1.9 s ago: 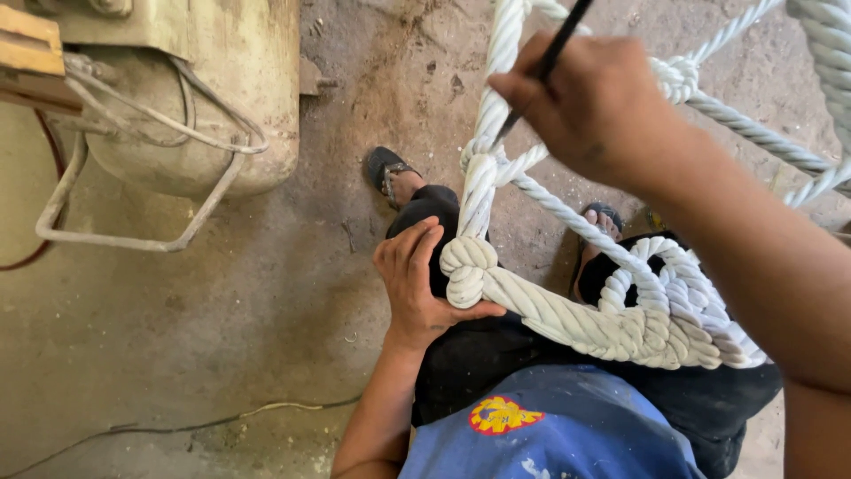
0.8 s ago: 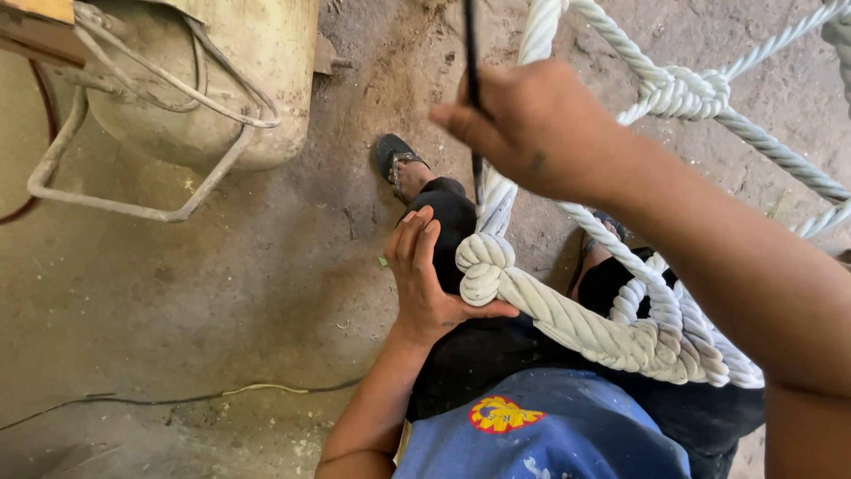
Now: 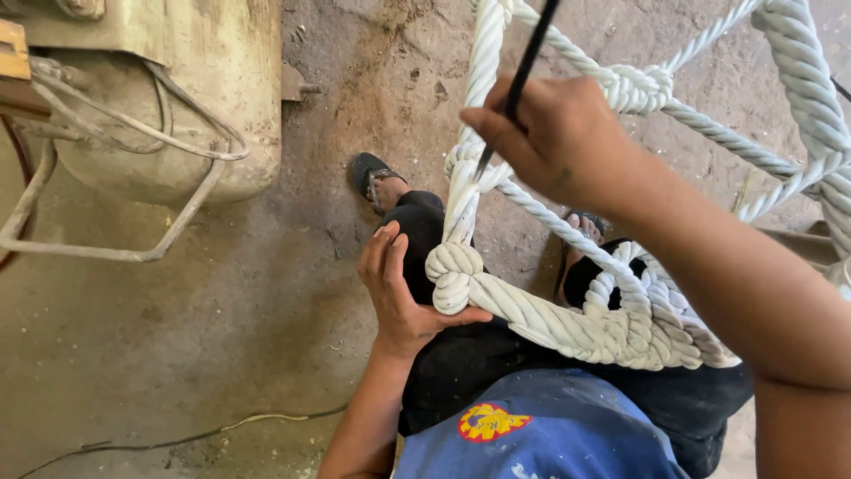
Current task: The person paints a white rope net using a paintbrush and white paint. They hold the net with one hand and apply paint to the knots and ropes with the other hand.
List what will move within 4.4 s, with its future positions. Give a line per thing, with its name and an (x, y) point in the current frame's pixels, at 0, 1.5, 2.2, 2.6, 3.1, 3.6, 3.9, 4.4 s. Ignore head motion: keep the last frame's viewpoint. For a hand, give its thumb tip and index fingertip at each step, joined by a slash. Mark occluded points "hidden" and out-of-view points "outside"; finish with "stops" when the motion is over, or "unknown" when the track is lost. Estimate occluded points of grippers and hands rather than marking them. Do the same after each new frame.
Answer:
white knotted rope net: (636, 89) (622, 97) (639, 90) (643, 86) (646, 96) (644, 100) (650, 100) (642, 99)
long black paintbrush: (528, 60) (613, 92) (660, 117) (678, 111) (697, 270) (695, 299) (687, 268) (668, 298)
right hand: (475, 112)/(498, 123) (559, 101)/(561, 132) (540, 140)/(547, 142) (594, 120)/(591, 138) (590, 205)/(591, 207) (596, 230)/(594, 225) (593, 212)/(592, 211) (572, 242)/(568, 238)

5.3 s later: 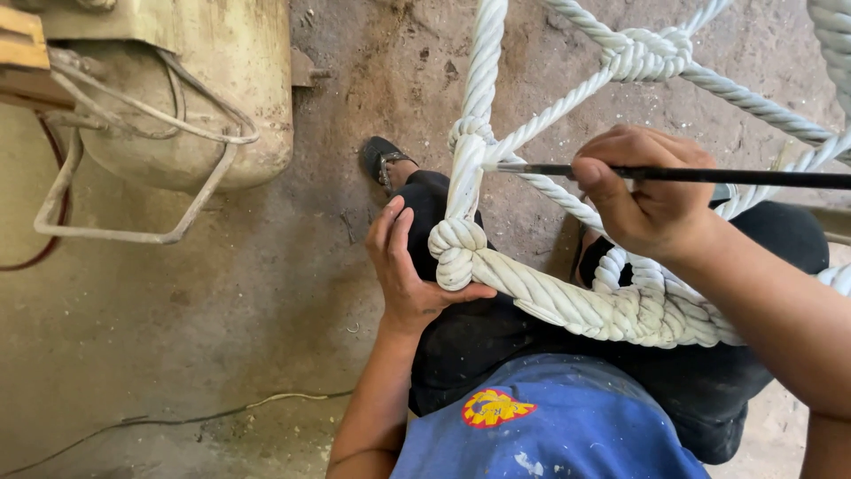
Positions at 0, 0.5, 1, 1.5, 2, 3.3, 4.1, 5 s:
white knotted rope net: (648, 55) (645, 55) (644, 55) (637, 54) (635, 58) (687, 75) outside (731, 2)
long black paintbrush: (678, 174) (673, 182) (667, 168) (671, 118) (635, 121) (730, 311) (778, 298) (738, 291)
left hand: (496, 292)/(406, 213) (496, 292)/(408, 212) (496, 291)/(407, 211) (496, 292)/(409, 213) (499, 291)/(410, 213) (487, 288)/(412, 211) (458, 231)/(356, 153) (446, 239)/(372, 171)
right hand: (573, 169)/(579, 174) (577, 169)/(582, 172) (584, 150)/(584, 151) (577, 118)/(578, 123) (572, 132)/(565, 140) (629, 275)/(608, 252) (780, 269)/(756, 269) (744, 300)/(739, 292)

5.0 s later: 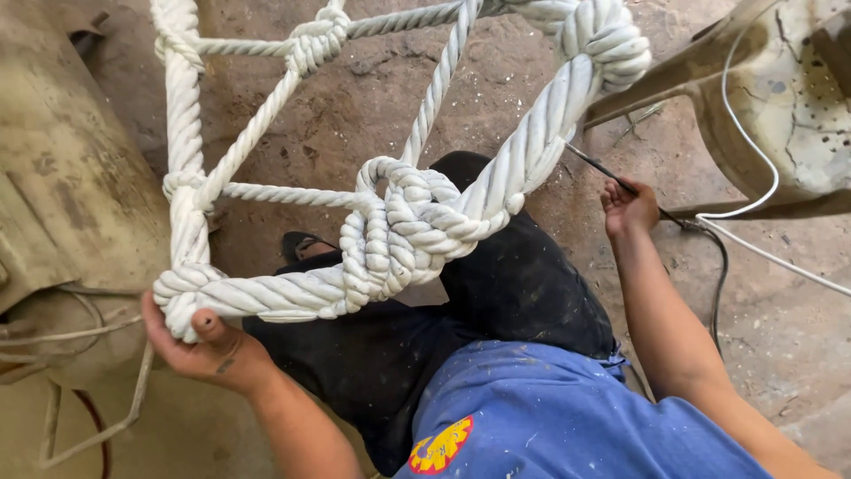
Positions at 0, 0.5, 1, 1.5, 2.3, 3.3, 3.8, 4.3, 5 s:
white knotted rope net: (316, 41) (331, 64) (339, 101) (314, 103) (307, 99) (296, 104) (282, 113) (295, 107) (326, 91)
long black paintbrush: (618, 180) (641, 92) (519, 176) (431, 213) (411, 194) (388, 220) (356, 183) (408, 181) (420, 240)
left hand: (200, 320)/(153, 299) (247, 305)/(195, 294) (329, 330)/(250, 309) (340, 329)/(263, 309) stops
right hand: (628, 184)/(620, 180) (678, 153)/(658, 138) (529, 180)/(525, 169) (402, 219)/(399, 221) (387, 198)/(384, 203) (374, 216)/(373, 220) (331, 181)/(347, 186) (404, 170)/(397, 186) (365, 247)/(353, 247)

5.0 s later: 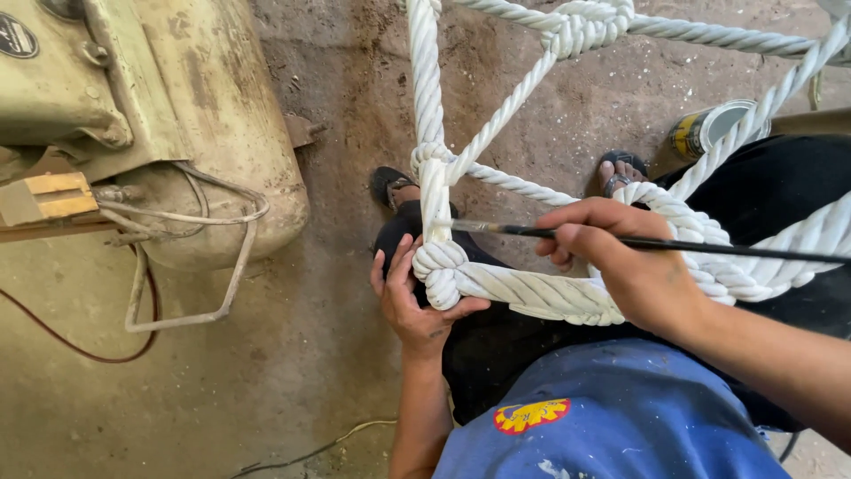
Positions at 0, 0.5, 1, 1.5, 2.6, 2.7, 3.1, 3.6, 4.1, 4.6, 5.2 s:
white knotted rope net: (588, 27) (581, 29) (564, 33) (558, 36) (570, 33) (568, 31) (563, 39) (563, 39) (549, 45) (577, 46) (618, 52)
long black paintbrush: (645, 242) (639, 179) (614, 159) (620, 189) (651, 202) (641, 238) (625, 235) (632, 187) (622, 183) (667, 206) (365, 192)
left hand: (492, 305)/(415, 257) (493, 306)/(415, 261) (492, 306)/(413, 260) (496, 307)/(414, 259) (497, 307)/(417, 260) (496, 308)/(416, 260) (495, 307)/(415, 258) (496, 305)/(414, 258) (495, 306)/(413, 257) (454, 309)/(400, 268) (449, 148)/(449, 156)
right hand: (566, 230)/(541, 224) (563, 176)/(540, 175) (534, 157)/(517, 162) (592, 188)/(568, 183) (570, 181)/(555, 174) (561, 213)/(542, 208) (571, 226)/(548, 221) (582, 186)/(560, 186) (577, 188)/(555, 191) (651, 194)/(598, 172) (622, 253)/(629, 214)

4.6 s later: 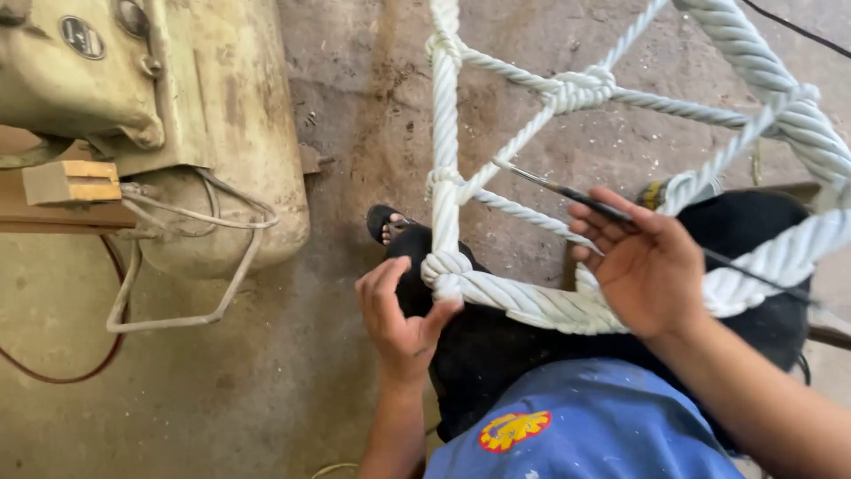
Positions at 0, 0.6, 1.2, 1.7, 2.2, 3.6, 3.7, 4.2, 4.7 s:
white knotted rope net: (580, 89) (609, 101) (608, 94) (590, 96) (570, 93) (570, 97) (567, 96) (572, 92) (579, 97)
long black paintbrush: (645, 226) (398, 185) (407, 167) (470, 118) (284, 240) (304, 198) (338, 176) (312, 197) (265, 198)
left hand: (462, 301)/(417, 260) (473, 157)/(471, 167) (474, 172)/(464, 185) (487, 168)/(474, 190) (378, 232)/(390, 246) (383, 215)/(391, 240) (406, 202)/(411, 227) (366, 192)/(379, 206) (356, 175)/(372, 185)
right hand: (633, 215)/(589, 196) (608, 266)/(615, 231) (611, 271)/(615, 247) (613, 270)/(616, 250) (618, 266)/(617, 251) (622, 274)/(612, 263) stops

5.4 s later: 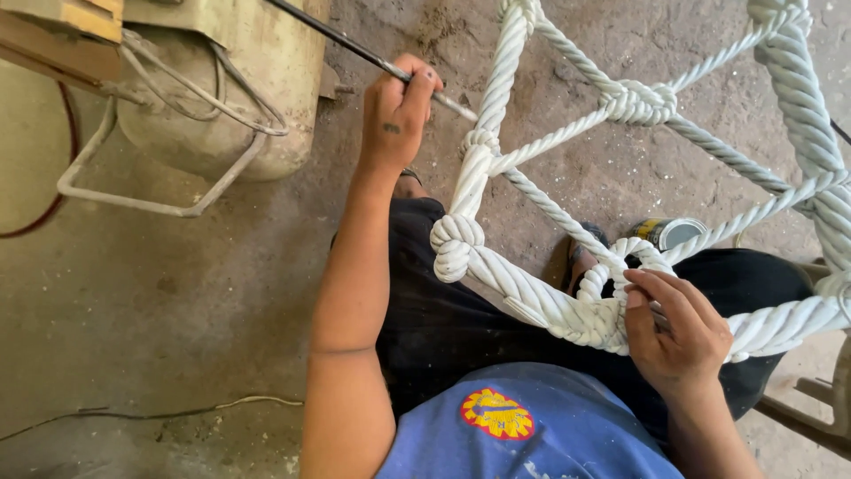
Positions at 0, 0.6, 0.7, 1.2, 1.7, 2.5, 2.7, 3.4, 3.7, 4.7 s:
white knotted rope net: (638, 102) (626, 102) (627, 103) (627, 104) (621, 106) (633, 89) (638, 87) (631, 83) stops
long black paintbrush: (376, 60) (373, 78) (383, 88) (340, 120) (338, 154) (413, 54) (420, 74) (681, 114) (658, 137) (655, 152)
left hand: (433, 76)/(443, 97) (425, 94)/(434, 115) (425, 108)/(432, 130) (412, 128)/(427, 150) (410, 145)/(426, 155) (488, 90)/(477, 114) (500, 100)/(488, 121) (542, 133)/(525, 89) (454, 60)/(436, 51) (453, 53)/(439, 56)
right hand: (642, 287)/(636, 276) (638, 284)/(631, 272) (639, 284)/(631, 273) (639, 285)/(631, 276) (635, 286)/(632, 275) (630, 288)/(628, 275) (633, 287)/(628, 277) (624, 100)/(603, 109) (613, 123)/(592, 125) (595, 128)/(578, 140)

